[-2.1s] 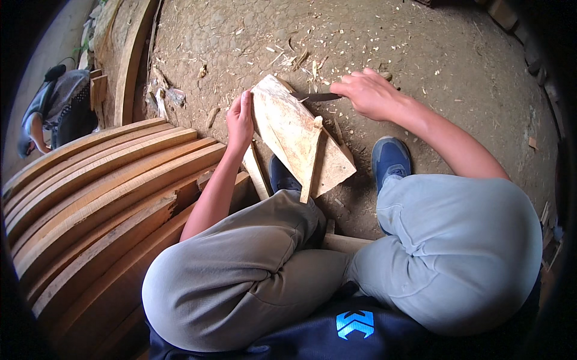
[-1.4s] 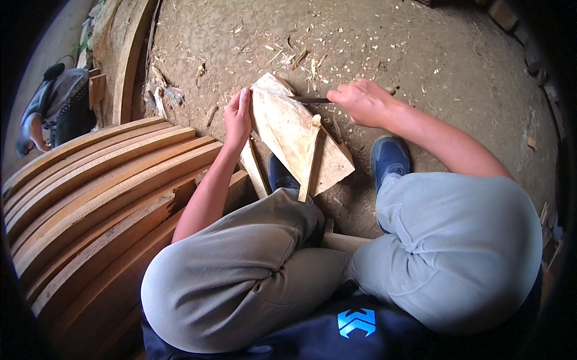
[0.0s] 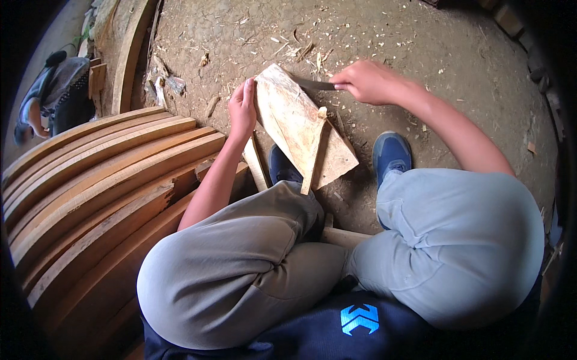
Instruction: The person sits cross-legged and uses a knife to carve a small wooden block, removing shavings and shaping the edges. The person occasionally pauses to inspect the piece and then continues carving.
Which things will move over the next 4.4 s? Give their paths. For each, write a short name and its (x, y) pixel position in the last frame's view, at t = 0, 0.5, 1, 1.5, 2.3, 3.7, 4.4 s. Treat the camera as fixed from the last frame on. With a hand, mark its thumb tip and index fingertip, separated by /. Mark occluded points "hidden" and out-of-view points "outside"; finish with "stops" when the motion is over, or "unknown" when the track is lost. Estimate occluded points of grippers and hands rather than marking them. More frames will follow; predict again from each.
curved carving knife with wooden handle: (334, 86) (335, 90) (335, 86) (333, 101) (336, 101) (331, 88) (331, 99)
right hand: (342, 86)/(337, 84) (347, 86)/(338, 88) (353, 79)/(334, 82) (345, 100)/(333, 99) (353, 98)/(347, 102) (354, 83)/(344, 86) (339, 98)/(327, 91)

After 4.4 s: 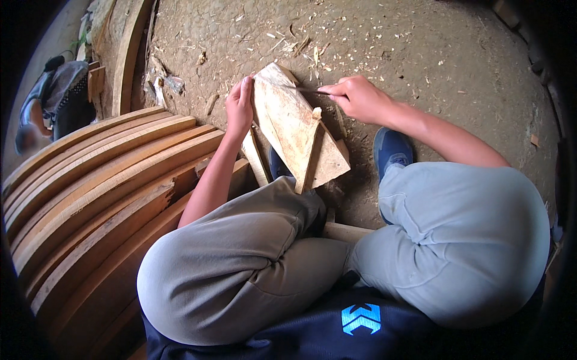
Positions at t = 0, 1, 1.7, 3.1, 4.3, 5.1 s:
curved carving knife with wooden handle: (328, 93) (332, 99) (329, 101) (318, 96) (324, 77) (320, 85)
left hand: (246, 78)/(257, 78) (245, 82)/(248, 80) (303, 126)/(251, 101) (301, 126)/(248, 100) stops
right hand: (337, 92)/(325, 85) (340, 110)/(326, 97) (337, 113)/(322, 100) (331, 109)/(312, 94) (327, 79)/(323, 77) (323, 86)/(319, 82)

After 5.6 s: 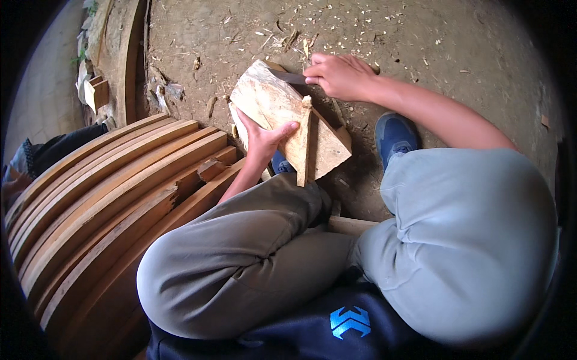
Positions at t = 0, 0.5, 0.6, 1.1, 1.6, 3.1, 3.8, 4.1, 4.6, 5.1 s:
curved carving knife with wooden handle: (308, 79) (322, 75) (318, 72) (307, 66) (301, 61) (309, 78) (315, 59) (307, 73) (318, 80) (330, 87)
left hand: (297, 123)/(244, 99) (299, 122)/(248, 97) (298, 122)/(248, 97) (298, 121)/(247, 97) (297, 122)/(247, 98) (299, 122)/(247, 97) (297, 122)/(247, 99) (297, 122)/(248, 98) (298, 123)/(247, 96) (298, 125)/(262, 106)
right hand: (313, 79)/(311, 78) (329, 75)/(328, 74) (325, 72)/(323, 70) (290, 83)/(292, 80) (287, 74)/(290, 75) (314, 71)/(312, 66) (324, 59)/(323, 58) (324, 73)/(309, 69) (339, 81)/(315, 79) (353, 92)/(329, 88)

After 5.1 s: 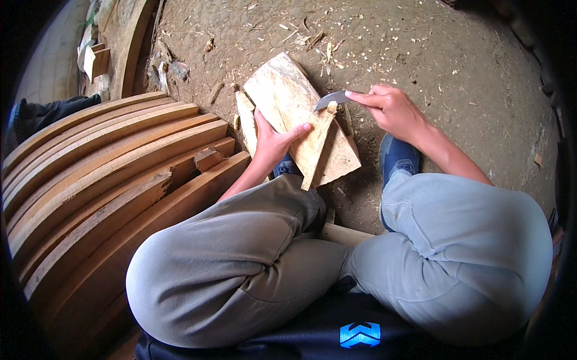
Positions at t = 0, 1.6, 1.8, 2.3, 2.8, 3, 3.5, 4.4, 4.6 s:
curved carving knife with wooden handle: (348, 95) (349, 97) (346, 97) (311, 78) (355, 97) (350, 94) (345, 92) (345, 93) (329, 81)
left hand: (308, 126)/(272, 101) (318, 138)/(287, 106) stops
right hand: (370, 104)/(348, 96) (363, 105)/(349, 96) (364, 106)/(347, 96) (328, 84)/(312, 77) (365, 103)/(354, 95) (366, 104)/(352, 94) (363, 103)/(345, 93) (362, 102)/(347, 92) (351, 91)/(333, 83)

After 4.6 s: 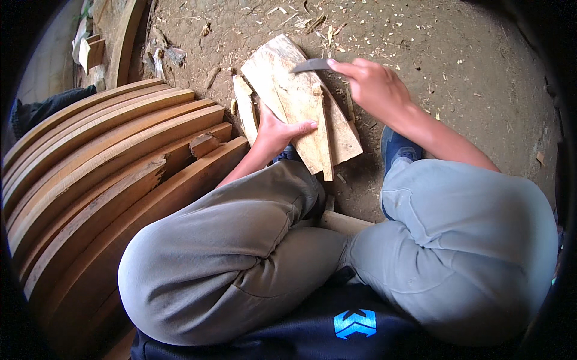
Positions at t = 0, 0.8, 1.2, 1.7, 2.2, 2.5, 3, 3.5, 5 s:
curved carving knife with wooden handle: (330, 64) (319, 51) (344, 65) (307, 52) (326, 58) (327, 59) (317, 52) (322, 52) (305, 44)
right hand: (353, 75)/(334, 66) (345, 59)/(324, 53) (367, 73)/(347, 65) (337, 60)/(314, 53) (350, 67)/(330, 58) (355, 68)/(334, 59) (342, 64)/(320, 54) (348, 63)/(323, 51) (330, 55)/(307, 43)

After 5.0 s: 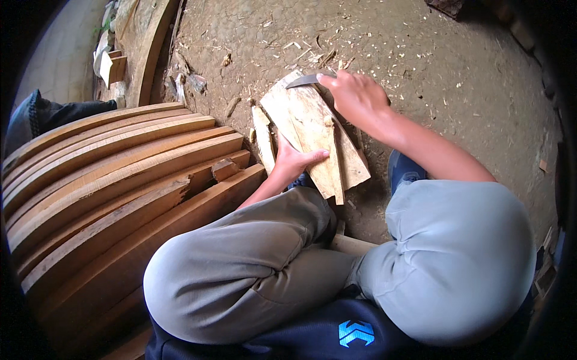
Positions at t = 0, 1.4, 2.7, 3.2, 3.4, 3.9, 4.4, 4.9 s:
right hand: (342, 89)/(322, 78) (352, 96)/(330, 83) (346, 91)/(325, 80) (344, 93)/(322, 80) (347, 95)/(327, 81) (335, 87)/(314, 77) (344, 92)/(324, 82) (341, 87)/(322, 77)

